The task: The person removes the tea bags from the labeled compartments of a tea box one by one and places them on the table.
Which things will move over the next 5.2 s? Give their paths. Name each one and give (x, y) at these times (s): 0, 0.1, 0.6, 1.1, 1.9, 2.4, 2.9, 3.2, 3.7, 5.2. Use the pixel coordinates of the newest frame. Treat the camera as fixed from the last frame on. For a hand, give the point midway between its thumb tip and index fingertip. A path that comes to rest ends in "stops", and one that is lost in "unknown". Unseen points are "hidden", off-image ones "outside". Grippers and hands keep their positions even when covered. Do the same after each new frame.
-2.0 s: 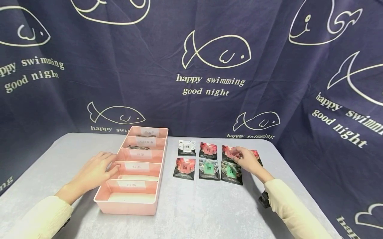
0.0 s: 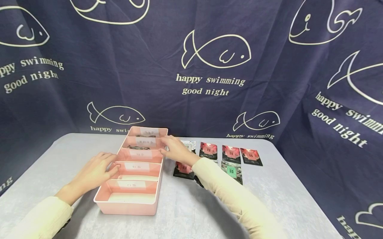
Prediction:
green-label tea bag: (139, 147) (139, 147) (139, 147) (139, 147) (139, 146) (139, 147) (141, 144) (145, 142) (150, 135) (206, 157)
right hand: (162, 145) (158, 146) (152, 148) (150, 151) (149, 150) (148, 149) (151, 143) (154, 137) (159, 128) (216, 148)

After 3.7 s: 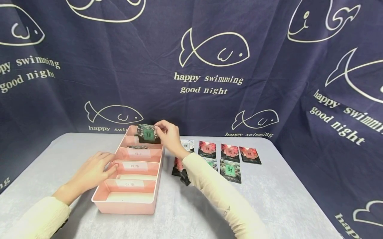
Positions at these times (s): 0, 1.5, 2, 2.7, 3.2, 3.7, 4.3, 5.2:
green-label tea bag: (148, 134) (204, 155) (227, 163) (250, 164) (254, 170) (254, 173) stops
right hand: (158, 127) (215, 147) (238, 154) (260, 156) (265, 162) (265, 164) (263, 167) (252, 159)

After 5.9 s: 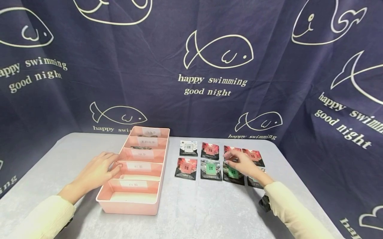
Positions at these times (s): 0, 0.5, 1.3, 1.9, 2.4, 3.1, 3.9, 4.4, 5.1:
green-label tea bag: (141, 147) (141, 147) (141, 147) (141, 147) (141, 147) (141, 147) (143, 147) (146, 143) (156, 134)
right hand: (229, 160) (208, 159) (181, 155) (166, 148) (157, 148) (153, 151) (154, 147) (158, 138) (169, 127)

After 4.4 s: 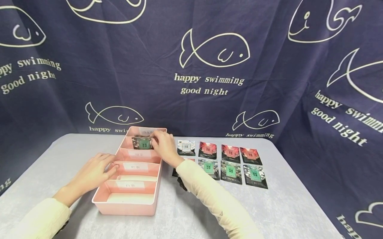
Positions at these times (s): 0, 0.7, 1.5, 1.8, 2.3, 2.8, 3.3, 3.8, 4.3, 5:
green-label tea bag: (142, 143) (153, 134) (178, 156) (180, 169) (181, 187) (182, 192) stops
right hand: (155, 138) (166, 127) (190, 149) (192, 161) (194, 176) (194, 183) (195, 183) (197, 176) (191, 160) (174, 145)

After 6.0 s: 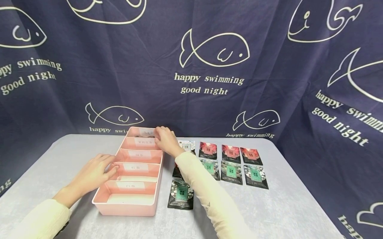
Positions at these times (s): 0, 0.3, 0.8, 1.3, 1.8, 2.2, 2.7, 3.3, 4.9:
brown tea bag with yellow label: (147, 136) (147, 136) (145, 136) (146, 136) (146, 136) (148, 134) (150, 128) (160, 132) (208, 184)
right hand: (158, 137) (156, 137) (155, 139) (155, 138) (156, 136) (160, 131) (161, 122) (173, 124) (221, 174)

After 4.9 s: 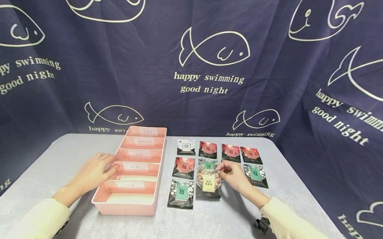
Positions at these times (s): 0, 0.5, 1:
brown tea bag with yellow label: (208, 184) (210, 193) (209, 195)
right hand: (221, 174) (222, 182) (221, 184)

